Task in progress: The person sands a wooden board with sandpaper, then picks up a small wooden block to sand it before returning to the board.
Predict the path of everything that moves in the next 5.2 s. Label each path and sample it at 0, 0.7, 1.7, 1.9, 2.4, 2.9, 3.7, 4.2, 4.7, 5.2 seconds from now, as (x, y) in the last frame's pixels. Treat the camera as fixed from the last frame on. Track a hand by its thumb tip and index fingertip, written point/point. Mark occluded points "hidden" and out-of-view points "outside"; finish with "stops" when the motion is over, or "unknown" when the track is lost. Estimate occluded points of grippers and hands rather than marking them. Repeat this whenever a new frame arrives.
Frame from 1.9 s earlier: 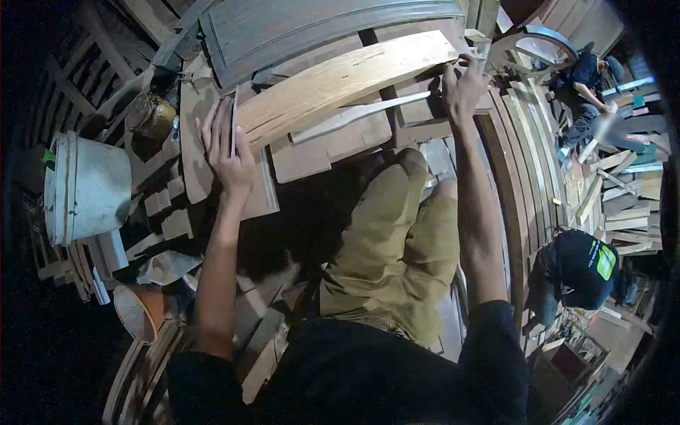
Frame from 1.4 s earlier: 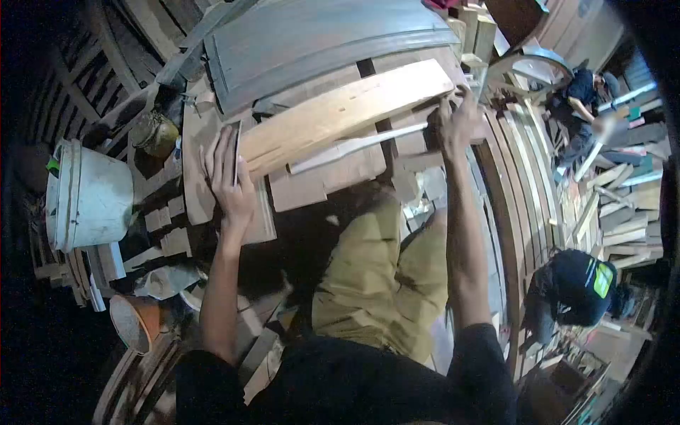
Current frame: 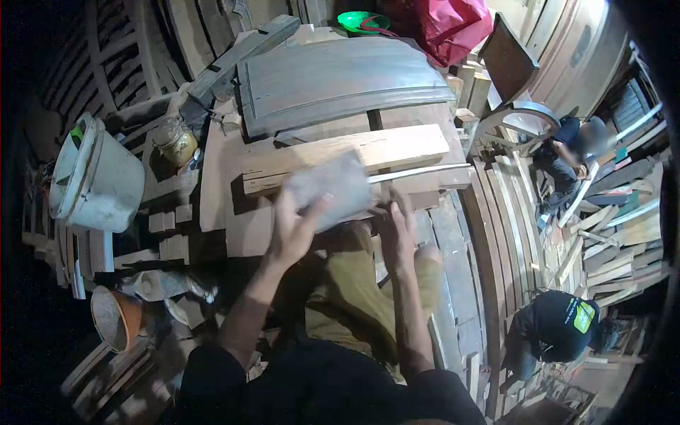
folded yellow-backed sandpaper: (327, 191) (376, 148) (421, 143) (403, 140) (397, 148) (378, 155) (355, 150) (342, 155) (352, 151) (392, 144)
left hand: (325, 196)/(318, 172) (291, 150)/(286, 148) (293, 151)/(288, 143) (292, 148)/(287, 146) stops
right hand: (391, 203)/(388, 186) (379, 166)/(370, 145) (406, 155)/(407, 134) (407, 164)/(403, 138) (408, 175)/(404, 147) (412, 163)/(409, 145) (393, 152)/(385, 136) (373, 161)/(369, 147) (375, 170)/(369, 154) (406, 165)/(398, 145)

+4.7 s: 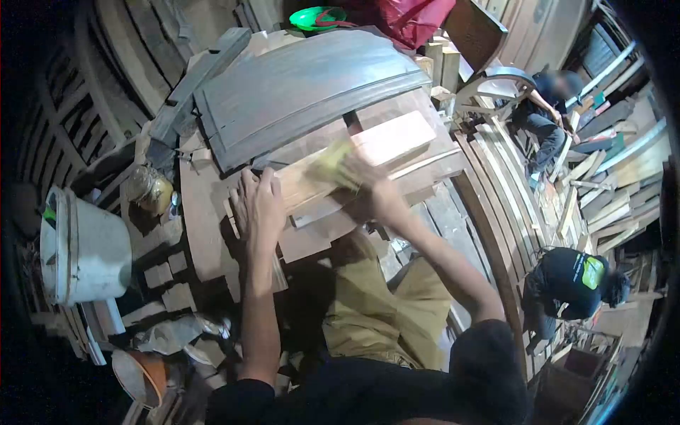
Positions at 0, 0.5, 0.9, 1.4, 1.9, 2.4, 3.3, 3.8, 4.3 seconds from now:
folded yellow-backed sandpaper: (336, 165) (377, 147) (428, 133) (423, 131) (418, 131) (398, 145) (425, 128) (421, 125) (402, 126)
right hand: (365, 180)/(355, 164) (396, 167)/(384, 148) (410, 157)/(403, 141) (419, 148)/(408, 140) (414, 167)/(408, 142) (420, 164)/(406, 148) (412, 159)/(400, 142) (402, 154)/(397, 135) (364, 170)/(353, 150)

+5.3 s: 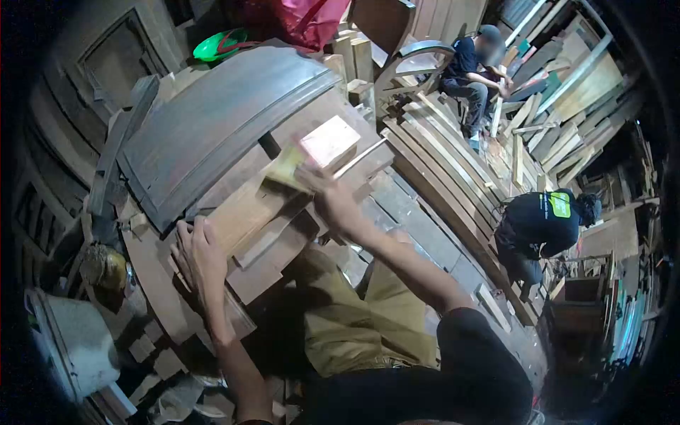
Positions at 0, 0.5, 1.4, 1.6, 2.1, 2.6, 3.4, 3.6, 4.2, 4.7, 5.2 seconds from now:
pale wooden board: (266, 191) (266, 193) (267, 190) (274, 191) (274, 191) (274, 191) (261, 198) (257, 200) (259, 202) (262, 199) (289, 180)
folded yellow-backed sandpaper: (291, 169) (305, 163) (378, 217) (363, 264) (353, 264) (347, 263) (420, 181) (340, 146) (283, 192) (304, 158) (355, 216)
thin tapered wooden strip: (348, 165) (348, 165) (348, 165) (348, 165) (325, 195) (236, 124) (214, 158) stops
left hand: (206, 222)/(202, 224) (205, 220)/(199, 218) (211, 221)/(195, 209) (262, 235)/(246, 217) (310, 244)/(303, 221) (218, 188)/(211, 166) (255, 247)/(223, 200) (252, 243)/(210, 199) (247, 239)/(216, 203) stops
right hand: (318, 192)/(304, 171) (329, 196)/(314, 171) (394, 225)/(384, 225) (380, 254)/(372, 256) (365, 252)/(360, 254) (360, 254)/(355, 253) (425, 194)/(429, 184) (355, 169)/(345, 144) (313, 189)/(296, 173) (317, 178)/(305, 160) (357, 230)/(354, 228)

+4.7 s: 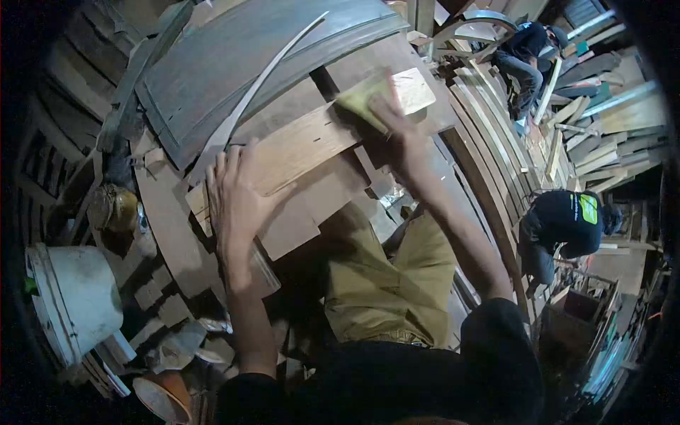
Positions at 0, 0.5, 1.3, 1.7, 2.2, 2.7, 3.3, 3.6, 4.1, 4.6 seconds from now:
pale wooden board: (310, 141) (340, 123) (329, 121) (330, 122) (345, 145) (344, 158) (348, 166) (349, 164) (331, 171) (331, 171)
folded yellow-backed sandpaper: (369, 102) (411, 177) (387, 234) (384, 231) (385, 232) (389, 234) (397, 234) (416, 230) (446, 189) (466, 140)
left hand: (287, 187)/(254, 138) (281, 182)/(254, 137) (279, 184)/(239, 142) (277, 182)/(241, 141) (291, 211)/(266, 168) (290, 223)/(262, 176) (298, 226)/(267, 180) (292, 220)/(262, 178) (326, 141)/(310, 125) (340, 87)/(339, 84)
right hand: (382, 127)/(369, 104) (412, 193)/(407, 190) (397, 228)/(392, 223) (393, 224)/(389, 221) (396, 226)/(392, 224) (399, 229)/(395, 227) (410, 230)/(405, 223) (427, 234)/(423, 221) (468, 185)/(457, 174) (462, 149)/(461, 144)

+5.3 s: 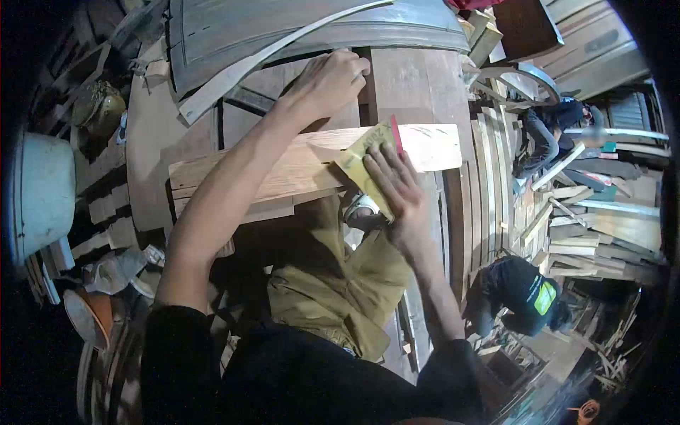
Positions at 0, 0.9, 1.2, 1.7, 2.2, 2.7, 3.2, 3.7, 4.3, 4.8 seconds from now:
pale wooden board: (317, 161) (346, 153) (346, 152) (342, 152) (351, 154) (355, 156) (357, 156) (352, 150) (327, 159) (329, 160)
folded yellow-backed sandpaper: (372, 165) (384, 169) (379, 168) (376, 171) (366, 176) (426, 153) (448, 154) (343, 193) (384, 171) (397, 168)
right hand: (398, 181)/(381, 150) (377, 203)/(383, 163) (363, 202)/(372, 161) (395, 180)/(414, 138) (430, 189)/(396, 166) (418, 172)/(421, 141) (420, 170)/(423, 146) (355, 218)/(351, 181) (374, 200)/(375, 183) (398, 201)/(407, 163)

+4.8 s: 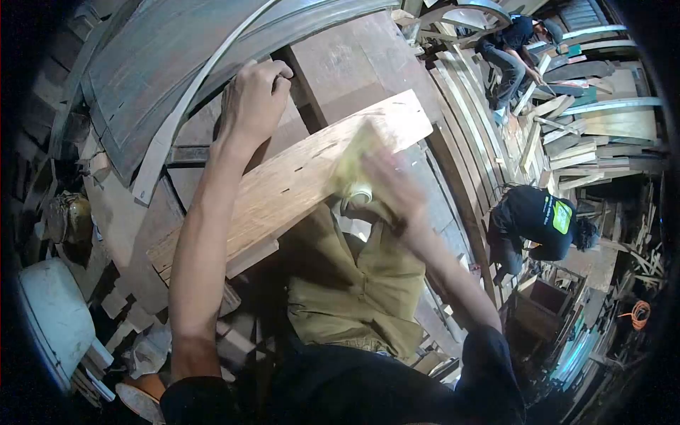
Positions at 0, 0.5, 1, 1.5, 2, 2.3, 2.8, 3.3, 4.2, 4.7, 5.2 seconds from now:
folded yellow-backed sandpaper: (361, 165) (362, 168) (382, 146) (327, 176) (321, 187) (315, 180) (292, 212) (300, 222) (341, 154) (274, 235) (317, 173)
left hand: (280, 76)/(285, 72) (280, 74)/(283, 71) (280, 77)/(284, 73) (279, 76)/(281, 71) (280, 71)/(285, 67) (278, 71)/(283, 67) (284, 69)/(288, 63) (279, 67)/(282, 57) (272, 65)/(276, 57) (269, 62)/(274, 57) (265, 62)/(269, 57)
right hand: (375, 198)/(370, 156) (376, 202)/(383, 166) (388, 188)/(386, 149) (392, 152)/(373, 131) (378, 183)/(373, 142) (352, 210)/(328, 172) (355, 203)/(344, 151) (337, 219)/(315, 191) (365, 175)/(349, 141) (330, 211)/(316, 180) (348, 195)/(333, 159)

